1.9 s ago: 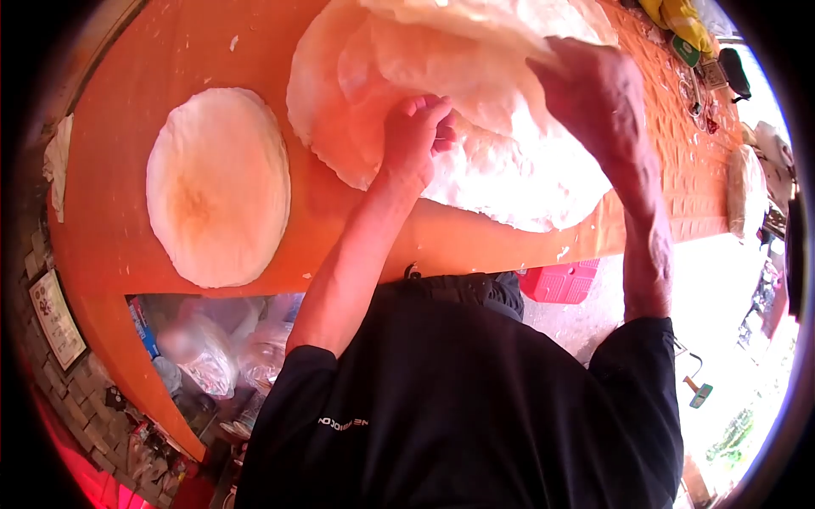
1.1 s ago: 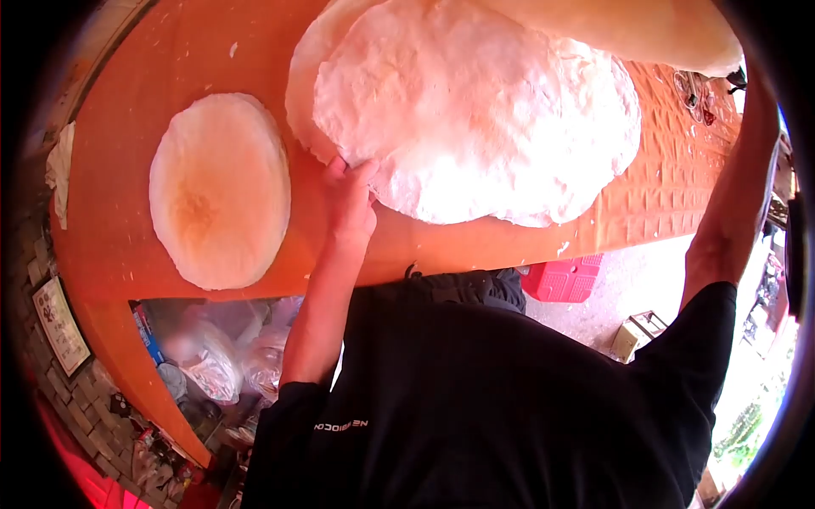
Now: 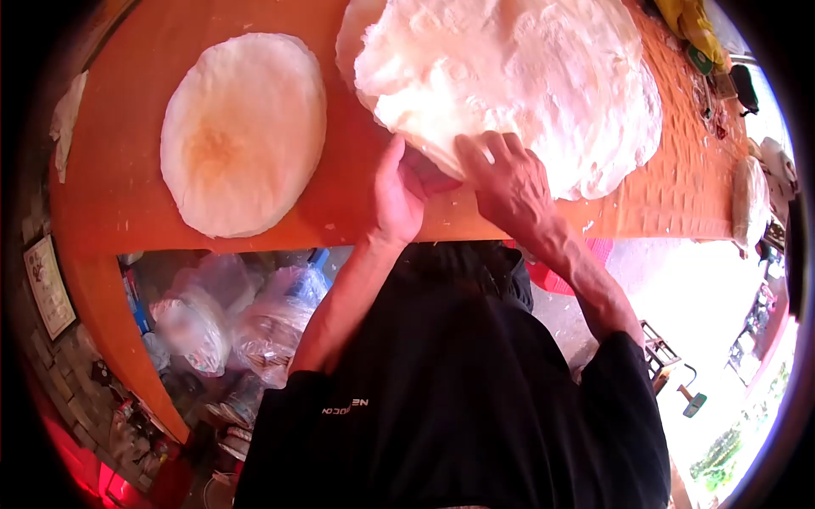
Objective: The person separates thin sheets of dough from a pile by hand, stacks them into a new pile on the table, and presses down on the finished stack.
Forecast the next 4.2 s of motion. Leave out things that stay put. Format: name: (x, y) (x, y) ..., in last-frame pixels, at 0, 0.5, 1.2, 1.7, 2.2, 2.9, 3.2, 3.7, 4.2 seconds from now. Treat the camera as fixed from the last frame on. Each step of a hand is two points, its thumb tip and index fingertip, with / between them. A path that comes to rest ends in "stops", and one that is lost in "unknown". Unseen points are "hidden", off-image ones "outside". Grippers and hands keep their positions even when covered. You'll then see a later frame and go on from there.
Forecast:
bunch of thin round dough sheets: (490, 70) (425, 95) (442, 103) (462, 101) (456, 109) (376, 80) (239, 135) stops
torn strip of dough: hidden hidden hidden hidden hidden hidden hidden (134, 205) (356, 411)
left hand: (397, 135)/(432, 125) (291, 134)/(317, 105) (327, 135)/(335, 121) (340, 143)/(359, 127) (365, 149)/(359, 130) (232, 154)/(227, 127) (174, 205)/(175, 192) (139, 226)/(156, 216) (304, 323)/(290, 300)
right hand: (477, 171)/(475, 150) (566, 130)/(547, 107) (552, 67)/(541, 66) (573, 91)/(567, 79) (579, 97)/(563, 99) outside (293, 59)/(292, 62) (292, 85)/(296, 84) (506, 86)/(518, 68)

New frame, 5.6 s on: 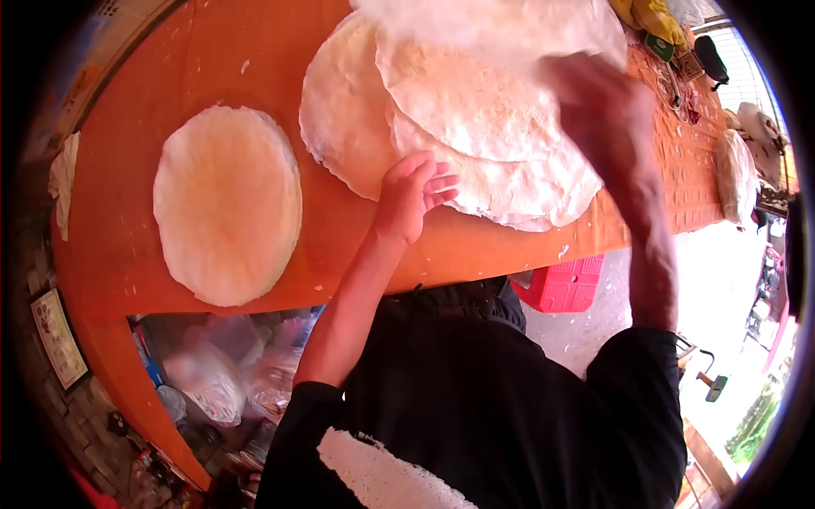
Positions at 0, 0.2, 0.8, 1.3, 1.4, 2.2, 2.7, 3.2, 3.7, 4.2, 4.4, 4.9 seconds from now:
bunch of thin round dough sheets: (497, 25) (491, 64) (491, 64) (490, 69) (492, 70) (549, 56) (491, 109) (492, 117) (489, 118) (620, 84) (543, 98) (498, 138)
left hand: (431, 158)/(440, 158) (443, 151)/(450, 151) (448, 125)/(456, 120) (450, 149)/(455, 149) (456, 149)/(459, 148) (429, 203)/(431, 199) (456, 200)/(459, 195) (464, 188)/(472, 180) (461, 212)/(463, 212) (467, 189)/(480, 196) (468, 193)/(481, 199) (454, 198)/(478, 203)
right hand: (573, 79)/(548, 69) (524, 126)/(519, 122) (490, 139)/(485, 113) (514, 134)/(506, 126) (516, 139)/(507, 122) (582, 96)/(560, 78) (524, 183)/(514, 172) (517, 181)/(503, 162) (526, 176)/(514, 168) (652, 86)/(647, 78) (581, 155)/(559, 136) (473, 212)/(487, 190)

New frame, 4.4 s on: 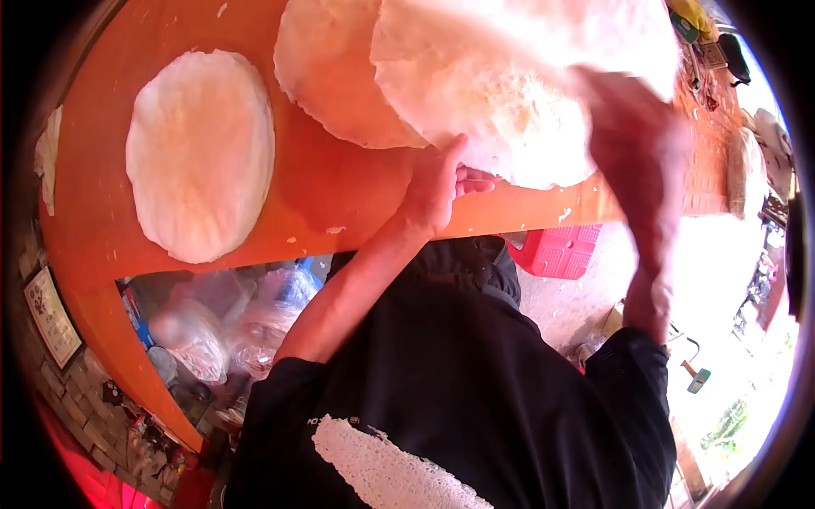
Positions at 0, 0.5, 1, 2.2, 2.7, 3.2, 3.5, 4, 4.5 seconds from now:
bunch of thin round dough sheets: (560, 32) (500, 77) (489, 72) outside (527, 2) (522, 10) (525, 13) (475, 18) (405, 34)
left hand: (461, 138)/(477, 147) (444, 142)/(472, 150) (418, 96)/(433, 92) (436, 78)/(440, 77) (481, 56)/(482, 56) (498, 65)/(500, 64) (502, 53)/(506, 49) (416, 136)/(420, 136) (355, 133)/(366, 132)
right hand: (604, 105)/(578, 77) (466, 160)/(484, 136) (556, 149)/(552, 123) outside/(588, 1) (553, 63)/(553, 55) (532, 74)/(528, 48) (534, 78)/(539, 43) (623, 12)/outside (440, 102)/(435, 96)

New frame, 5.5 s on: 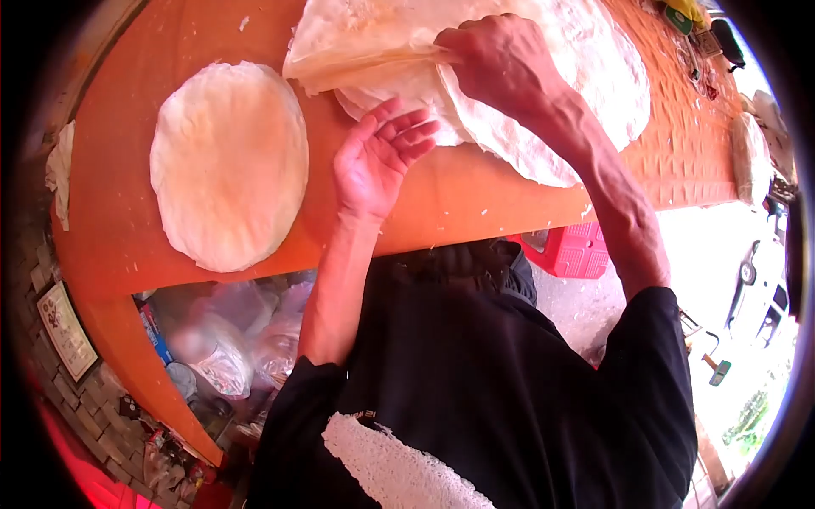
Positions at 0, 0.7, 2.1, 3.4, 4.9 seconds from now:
bunch of thin round dough sheets: (407, 36) (413, 80) (376, 97) (224, 171) (225, 161)
bunch of thin round dough sheets: hidden hidden hidden (486, 82) (539, 75)
left hand: (368, 117)/(402, 103) (364, 142)/(376, 119) (256, 153)/(249, 144) (176, 240)/(182, 229) (502, 143)/(509, 145)
right hand: (465, 55)/(455, 50) (439, 181)/(435, 174) outside (255, 110)/(280, 71) (563, 176)/(568, 143)

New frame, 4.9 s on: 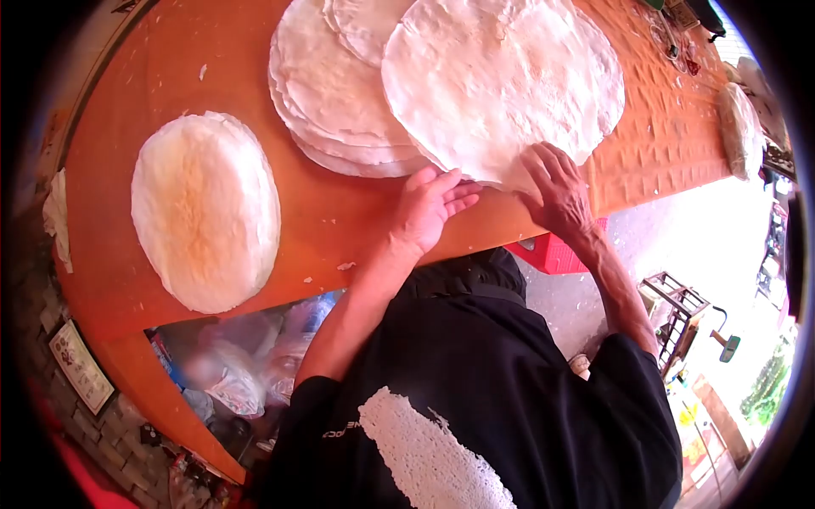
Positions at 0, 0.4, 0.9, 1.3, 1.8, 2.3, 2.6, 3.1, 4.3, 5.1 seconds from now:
bunch of thin round dough sheets: (490, 87) (508, 31) (453, 18) (435, 13) (422, 16) outside (457, 13) (426, 19) (481, 14) (478, 42)
left hand: (453, 169)/(461, 169) (445, 131)/(456, 126) (389, 77)/(397, 80) (404, 61)/(402, 68) (410, 59)/(427, 62) (395, 70)/(407, 71) (385, 75)/(394, 77) (380, 62)/(383, 67) (448, 105)/(456, 109) (482, 99)/(491, 96)
right hand: (525, 190)/(526, 156) (622, 53)/(622, 51) (532, 28)/(527, 33) (485, 48)/(477, 44) (456, 56)/(447, 41) (491, 16)/(484, 18) (466, 42)/(454, 37) (466, 56)/(451, 41) (524, 28)/(511, 19) (529, 84)/(513, 70)

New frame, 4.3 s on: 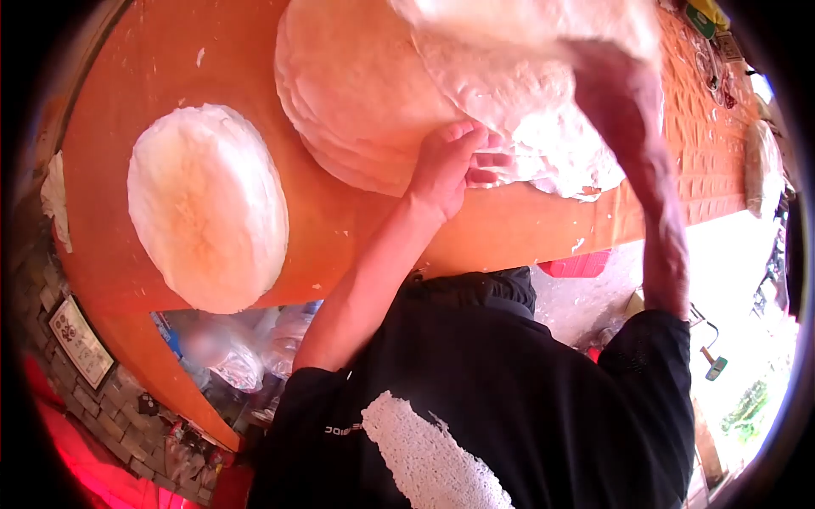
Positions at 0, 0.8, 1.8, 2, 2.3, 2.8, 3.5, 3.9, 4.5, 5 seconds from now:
bunch of thin round dough sheets: (535, 23) (525, 54) (404, 70) (400, 75) (404, 74) (413, 67) (400, 74) (407, 53) (380, 136) (330, 96)
left hand: (485, 129)/(493, 132) (525, 132)/(534, 126) (390, 160)/(394, 149) (377, 147)/(391, 141) (375, 147)/(386, 140) (359, 169)/(368, 164) (360, 156)/(378, 145) (363, 196)/(378, 181) (310, 188)/(323, 165) (231, 182)/(262, 150)
right hand: (586, 54)/(574, 40) (575, 113)/(562, 95) (438, 130)/(426, 122) (404, 146)/(388, 116) (425, 129)/(414, 113) (446, 117)/(433, 110) (410, 126)/(394, 118) (440, 87)/(411, 78) (497, 187)/(493, 146) outside

